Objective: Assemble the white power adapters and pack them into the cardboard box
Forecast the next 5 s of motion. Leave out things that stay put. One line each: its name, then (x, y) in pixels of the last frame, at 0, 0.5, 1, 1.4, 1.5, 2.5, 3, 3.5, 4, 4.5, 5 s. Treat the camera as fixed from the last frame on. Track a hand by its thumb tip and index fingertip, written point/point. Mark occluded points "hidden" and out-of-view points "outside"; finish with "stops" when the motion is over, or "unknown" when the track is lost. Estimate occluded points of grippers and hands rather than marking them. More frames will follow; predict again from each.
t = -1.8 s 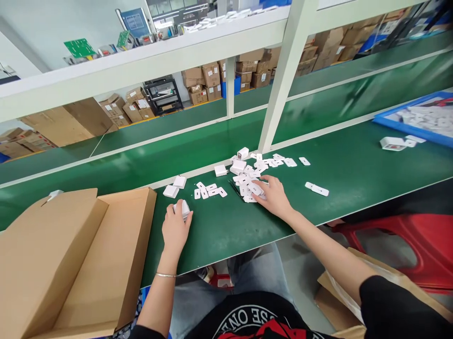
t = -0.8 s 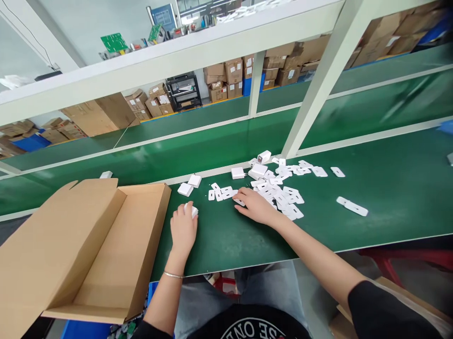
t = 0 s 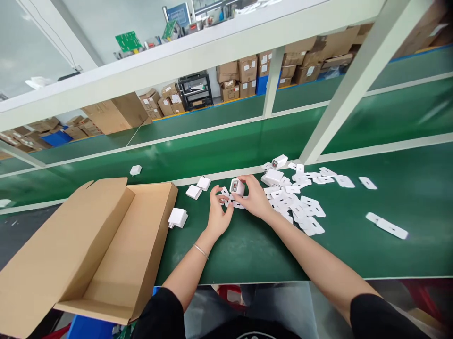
white power adapter: (237, 187) (216, 199) (215, 202) (214, 202) (215, 203) (220, 208) (221, 206) (224, 208) (225, 207) (224, 200) (221, 200)
white power adapter: (274, 176) (269, 174) (242, 185) stops
white power adapter: (135, 170) (135, 170) (135, 170) (135, 170) (135, 170) (135, 170) (135, 170) (135, 170) (135, 170) (135, 170) (231, 153)
white slotted cover plate: hidden (236, 203) (236, 203) (236, 205) (235, 205) (218, 206) (220, 208) (223, 208) (224, 207) (220, 197) (215, 197)
left hand: (229, 203)/(219, 185) (222, 203)/(214, 190) (220, 202)/(220, 192) (220, 204)/(215, 194) (221, 205)/(216, 195) (221, 206)/(221, 196) (219, 208)/(224, 197) (219, 207)/(229, 200) (221, 206)/(231, 199) (224, 199)/(230, 194) (221, 199)/(226, 192)
right hand: (234, 193)/(235, 181) (264, 175)/(269, 162) (242, 189)/(240, 179) (240, 210)/(241, 203) (239, 209)/(239, 203) (223, 212)/(213, 206) (222, 202)/(218, 204) (227, 197)/(222, 206) (224, 198)/(225, 207) (238, 158)/(243, 152) (247, 154)/(248, 153)

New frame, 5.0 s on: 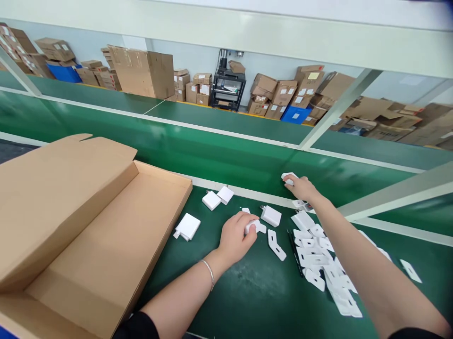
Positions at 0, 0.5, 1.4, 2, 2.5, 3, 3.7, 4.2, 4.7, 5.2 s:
white power adapter: (251, 227) (252, 224) (270, 233) (268, 231) (270, 234) (268, 235) (273, 237) (279, 240) (263, 229) (249, 217)
white power adapter: (288, 178) (277, 204) (271, 203) stops
white power adapter: (152, 165) (152, 165) (152, 165) (152, 165) (152, 165) (152, 165) (152, 165) (152, 165) (152, 165) (274, 183)
left hand: (253, 226)/(260, 220) (249, 220)/(253, 219) (269, 242)/(265, 222) (267, 240)/(260, 225) (269, 244)/(260, 226) (265, 245)/(261, 225) (267, 248)/(263, 223) (277, 253)/(267, 235) (266, 240)/(252, 223) (251, 228)/(239, 213)
right hand: (286, 182)/(283, 179) (280, 212)/(273, 207) (270, 245)/(271, 228) (270, 243)/(266, 227) (269, 248)/(268, 227) (268, 248)/(269, 229) (274, 251)/(276, 230) (286, 249)/(278, 239) (283, 232)/(274, 214) (263, 187)/(265, 178)

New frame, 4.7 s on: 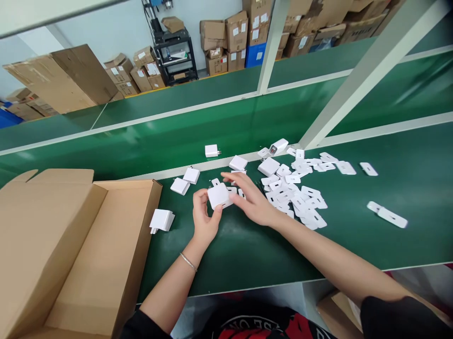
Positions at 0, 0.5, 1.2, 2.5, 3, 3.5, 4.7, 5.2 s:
white power adapter: (218, 195) (207, 189) (218, 191) (64, 299) hidden hidden (34, 327) (34, 327)
white power adapter: (239, 174) (239, 174) (239, 174) (239, 174) (239, 174) (239, 174) (229, 184) (213, 205)
white power adapter: (211, 151) (225, 146) (240, 159) stops
white slotted cover plate: hidden hidden hidden hidden hidden (226, 195) (223, 217) (239, 199)
left hand: (219, 204)/(210, 193) (210, 198)/(196, 190) (219, 201)/(210, 187) (65, 314)/(58, 300) unknown
right hand: (228, 192)/(221, 178) (224, 153)/(224, 143) (227, 203)/(220, 182) (225, 223)/(219, 219) (224, 227)/(218, 222) (229, 213)/(224, 201) (226, 217)/(221, 219) (237, 202)/(234, 197)

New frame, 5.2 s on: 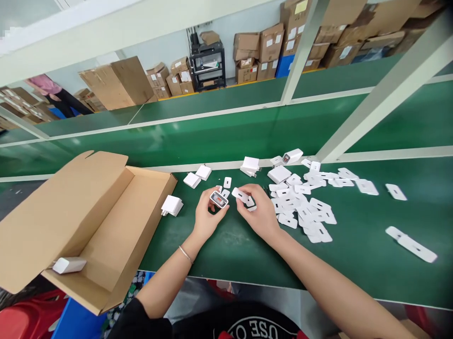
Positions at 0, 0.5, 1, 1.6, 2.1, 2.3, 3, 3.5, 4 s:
white power adapter: (218, 200) (226, 203) (227, 200) (229, 198) (228, 199) (227, 200) (228, 201) (230, 198) (229, 202)
white slotted cover plate: (241, 196) (230, 200) (226, 203) (227, 204) (226, 205) (225, 205) (227, 204) (229, 207) hidden
left hand: (227, 204)/(221, 188) (231, 210)/(230, 191) (220, 201)/(226, 196) (220, 202)/(229, 195) (221, 202)/(228, 199) (220, 203)/(228, 200) (222, 201)/(229, 199) (223, 205)/(224, 189) (224, 209)/(224, 195)
right hand: (239, 199)/(237, 193) (231, 203)/(229, 198) (229, 204)/(230, 194) (229, 203)/(232, 197) (227, 202)/(228, 197) (227, 202)/(229, 200) (227, 200)/(227, 200) (229, 205)/(230, 193) (227, 210)/(229, 196)

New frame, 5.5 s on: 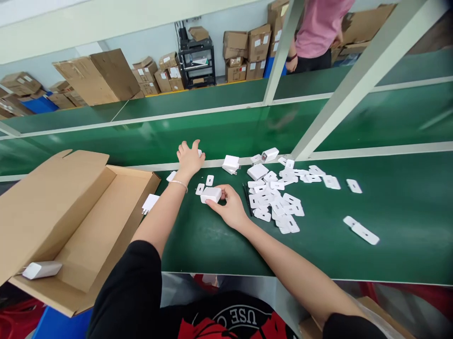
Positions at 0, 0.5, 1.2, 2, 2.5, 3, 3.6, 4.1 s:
white power adapter: (211, 195) (217, 189) (214, 190) (210, 192) (214, 193) (215, 195) (198, 205) (192, 215)
white power adapter: (199, 153) (210, 160) (207, 163) stops
left hand: (202, 155)/(198, 146) (210, 162)/(210, 155) (206, 192)/(211, 183) (203, 195)/(206, 184) (212, 202)/(208, 185) (214, 203)/(211, 190) (205, 212)/(194, 197) (189, 208)/(191, 212)
right hand: (207, 200)/(213, 194) (213, 193)/(220, 186) (211, 196)/(214, 187) (208, 199)/(210, 188) (212, 196)/(211, 184) (214, 196)/(211, 188) (201, 219)/(195, 196) (194, 229)/(188, 204)

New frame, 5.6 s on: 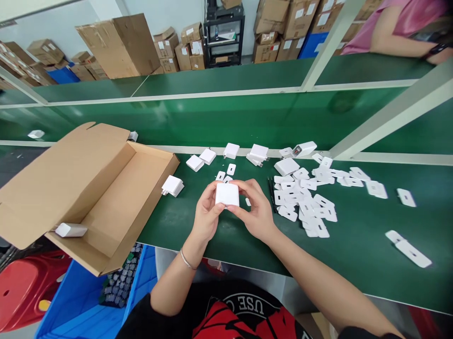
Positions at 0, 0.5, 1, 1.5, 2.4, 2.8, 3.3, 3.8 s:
white power adapter: (227, 194) (224, 195) (206, 207) (90, 217) (77, 222) (75, 226) stops
white power adapter: (207, 156) (207, 156) (207, 156) (207, 156) (207, 156) (207, 156) (199, 157) (190, 158)
white power adapter: (195, 163) (195, 163) (195, 163) (195, 163) (195, 163) (195, 163) (194, 163) (181, 170)
white slotted cover plate: (227, 180) (227, 180) (227, 180) (227, 180) (227, 180) (230, 194) (231, 197) (233, 197)
left hand: (223, 201)/(223, 184) (221, 199)/(219, 187) (201, 204)/(201, 184) (96, 217)/(92, 211) (90, 216)/(82, 214) (185, 172)/(186, 162) (224, 155)/(221, 144) (213, 153)/(212, 143)
right hand: (226, 204)/(228, 184) (225, 205)/(224, 186) (219, 216)/(214, 186) (225, 205)/(221, 193) (225, 201)/(225, 191) (228, 201)/(224, 191) (226, 205)/(227, 193) (227, 203)/(229, 194)

